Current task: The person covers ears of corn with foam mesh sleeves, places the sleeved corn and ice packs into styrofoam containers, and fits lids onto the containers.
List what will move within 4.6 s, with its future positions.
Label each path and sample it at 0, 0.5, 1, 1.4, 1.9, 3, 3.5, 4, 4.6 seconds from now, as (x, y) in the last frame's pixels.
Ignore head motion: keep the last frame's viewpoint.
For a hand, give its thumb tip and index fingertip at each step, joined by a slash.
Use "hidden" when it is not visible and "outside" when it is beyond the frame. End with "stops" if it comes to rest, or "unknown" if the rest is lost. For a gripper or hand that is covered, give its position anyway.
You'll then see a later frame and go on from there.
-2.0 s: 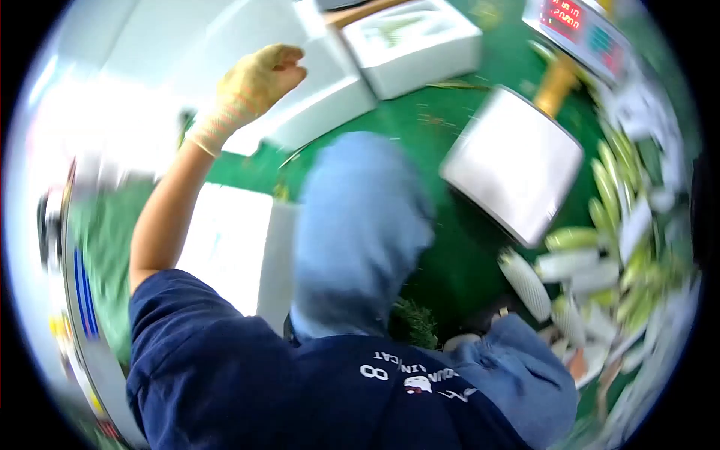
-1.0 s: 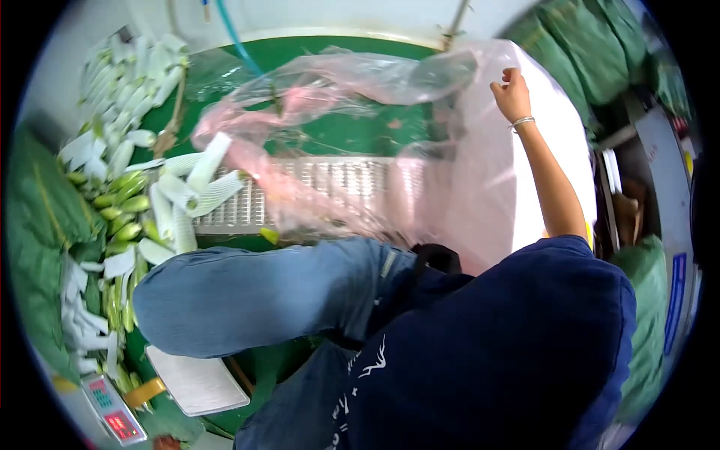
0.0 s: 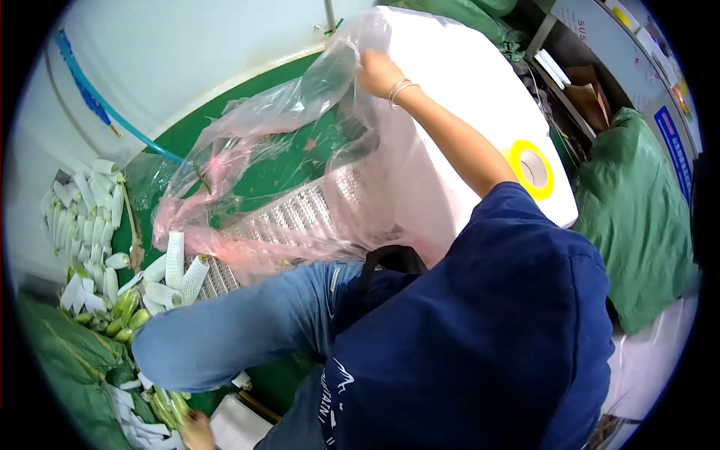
pink plastic bag: (332, 157) (356, 154) (356, 154) (356, 154) (384, 157) (400, 145) (379, 149) (394, 165) (337, 171)
yellow tape roll: (529, 171) (529, 171) (522, 179) (606, 217) (541, 255) (541, 255) (541, 255) (541, 255) hidden
pair of white foam lids: hidden hidden hidden hidden hidden (425, 127) (386, 129) (349, 178) (349, 178)
left hand: (196, 412)/(184, 409) (204, 367)/(207, 369) (196, 353)/(202, 366) (193, 372)/(196, 380) (199, 377)/(200, 384) (202, 388)/(207, 392) (202, 383)/(209, 389) (179, 377)/(185, 386) (201, 378)/(190, 379)
right hand: (364, 69)/(370, 62) (564, 164)/(570, 160) (522, 169)/(530, 151) (607, 222)/(609, 230) (518, 87)/(514, 76) (570, 155)/(579, 150) (388, 112)/(408, 89) (554, 80)/(557, 67) (390, 64)/(421, 52)

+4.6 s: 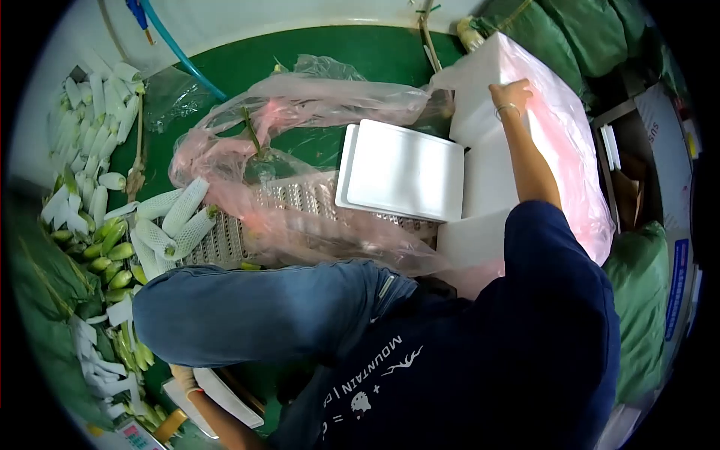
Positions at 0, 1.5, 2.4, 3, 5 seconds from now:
pink plastic bag: (394, 169) (394, 169) (394, 169) (462, 193) (312, 146)
pair of white foam lids: (402, 171) (402, 171) (402, 171) (402, 171) (382, 121)
white foam lid: (484, 96) (445, 149) (416, 162) (416, 162) (391, 169)
left hand: (183, 345)/(168, 341) (184, 321)/(188, 326) (178, 287)/(182, 292) (172, 300)/(174, 308) (340, 190)/(341, 186)
right hand: (494, 87)/(528, 91) (457, 123)/(495, 81) (507, 298)/(518, 291) (560, 273)/(566, 272) (435, 200)/(441, 200)

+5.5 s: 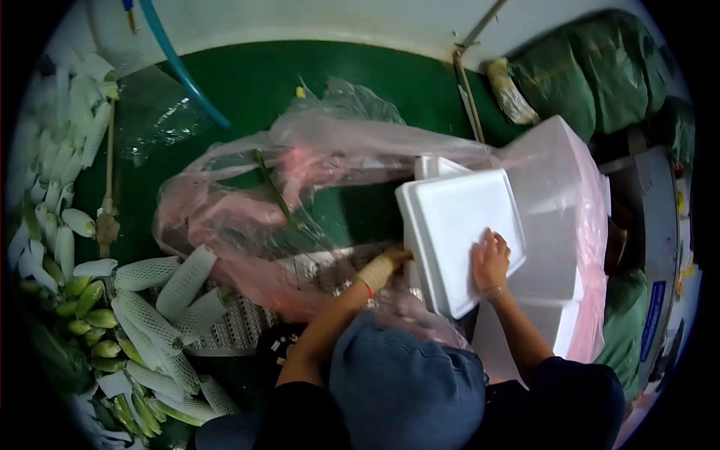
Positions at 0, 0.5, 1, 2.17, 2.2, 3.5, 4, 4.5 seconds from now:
pink plastic bag: (343, 208) (343, 208) (407, 204) (500, 241) (503, 244) (329, 172) stops
pair of white foam lids: (433, 186) (472, 253) (235, 60) stops
white foam lid: (464, 238) (542, 171) (219, 303) stops
white styrofoam box: (549, 250) (549, 250) (549, 250) (564, 245) (570, 246) (456, 253) (482, 148) (583, 116)
left hand: (414, 257)/(414, 252) (591, 227)/(608, 151) (192, 119)/(189, 90) (225, 387)/(223, 386) (224, 387)/(221, 385) outside outside outside
right hand: (480, 251)/(493, 234) (503, 208)/(488, 194) (399, 137)/(392, 145) (624, 200)/(617, 192) (630, 199)/(623, 191) (522, 238)/(527, 233) (639, 107)/(606, 93) (628, 117)/(609, 114)

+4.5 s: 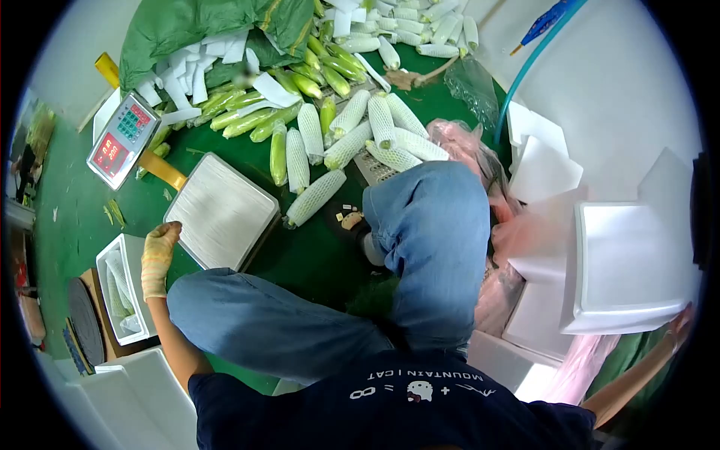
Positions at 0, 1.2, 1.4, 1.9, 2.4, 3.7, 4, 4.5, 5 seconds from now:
white styrofoam box: (630, 259) (203, 157) (195, 211) (198, 220) stops
corn in mesh sleeve: (315, 198) (315, 198) (315, 198) (315, 198) (348, 186) (373, 173) (329, 160) (164, 224) (187, 222)
corn in mesh sleeve: (381, 120) (381, 120) (381, 120) (380, 119) (397, 186) (417, 160) (367, 124) (178, 197) hidden
corn in mesh sleeve: (394, 157) (394, 157) (394, 157) (394, 157) (394, 157) (391, 165) (340, 137) (185, 222) (210, 177)
left hand: (176, 226)/(176, 227) (234, 227)/(228, 177) (217, 257)/(207, 240) (316, 195)/(306, 174) (357, 192)/(343, 184) (373, 165)/(381, 160) (326, 159)/(326, 146) (151, 204)/(154, 209) (341, 140)/(332, 127)
right hand: (650, 279)/(642, 280) (268, 199)/(259, 186) (313, 169)/(306, 150) (370, 121)/(388, 112) (407, 201)/(409, 178) (418, 163)/(410, 161) (372, 142)/(362, 126) (172, 200)/(180, 185) (401, 117)/(405, 99)

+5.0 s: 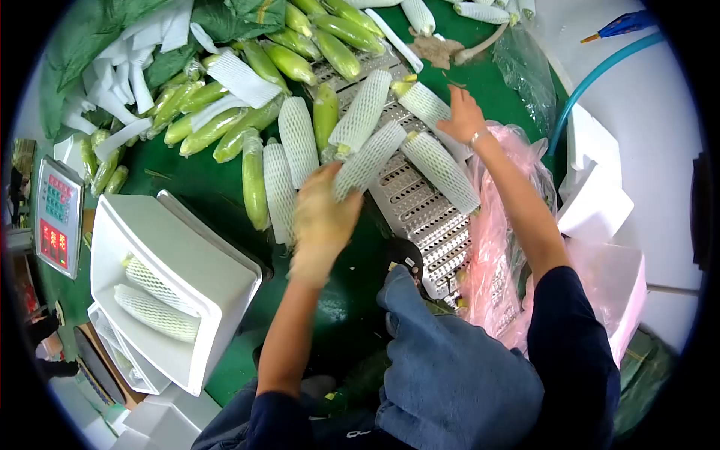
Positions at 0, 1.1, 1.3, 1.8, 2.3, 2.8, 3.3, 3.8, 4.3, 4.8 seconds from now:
corn in mesh sleeve: (441, 171) (441, 171) (441, 171) (441, 171) (324, 239) (149, 338) (148, 300) stops
corn in mesh sleeve: (433, 115) (367, 180) (397, 211) (477, 169) (467, 170) (156, 304) (151, 267) (151, 267) (151, 267) (137, 269)
corn in mesh sleeve: (369, 160) (320, 172) (336, 215) (317, 215) stops
corn in mesh sleeve: (298, 141) (298, 141) (298, 141) (355, 185) (434, 174) (124, 358) (134, 317) (134, 317) (134, 317) (125, 304)
left hand: (346, 194)/(330, 169) (325, 178)/(322, 170) (345, 218)/(342, 212) (372, 180)/(329, 184) (443, 178)/(429, 161) (110, 372)/(114, 344) (105, 337)/(87, 329) (174, 426)/(162, 411) (173, 408)/(159, 391) (143, 311)/(118, 305)
right hand: (441, 122)/(449, 94) (363, 174)/(361, 165) (398, 211)/(400, 190) (474, 181)/(481, 161) (472, 169)/(462, 167) (128, 332)/(131, 311) (294, 288)/(273, 268) (454, 272)/(456, 263) (438, 287)/(439, 277) (167, 328)/(148, 293)

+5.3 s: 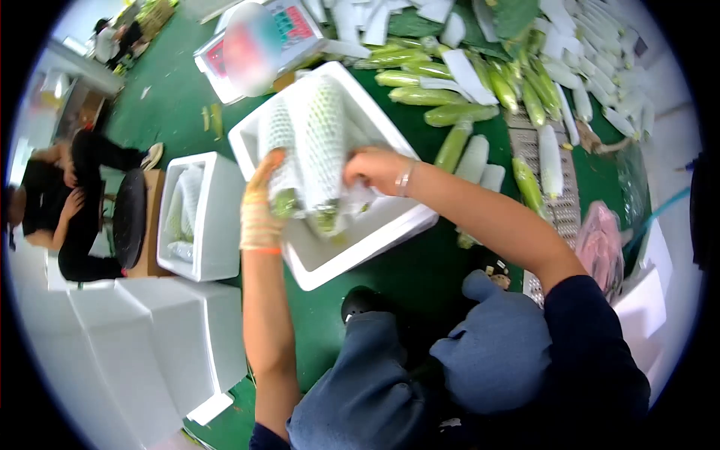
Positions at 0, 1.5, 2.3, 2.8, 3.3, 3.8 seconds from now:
corn in mesh sleeve: (322, 152) (569, 234) stops
corn in mesh sleeve: (351, 141) (579, 256) stops
corn in mesh sleeve: (280, 155) (551, 221) stops
corn in mesh sleeve: (470, 163) (463, 167) (586, 225) (577, 168) stops
plastic-wrapped green corn: (452, 146) (452, 146) (452, 146) (471, 153) (503, 147) (503, 147)
plastic-wrapped green corn: (529, 187) (510, 181) (515, 184) stops
white foam mesh sleeve: (469, 77) (469, 77) (469, 77) (464, 81) (534, 249) (524, 244)
left hand: (273, 156)/(283, 153) (473, 204)/(444, 178) (561, 240)/(556, 225) (475, 180)/(455, 159) (522, 206)/(521, 200) (511, 218)/(504, 222)
right hand: (342, 178)/(342, 175) (506, 224)/(518, 210) (581, 252)/(598, 238) (457, 67)/(465, 52) (526, 210)/(519, 207) (521, 213)/(521, 220)

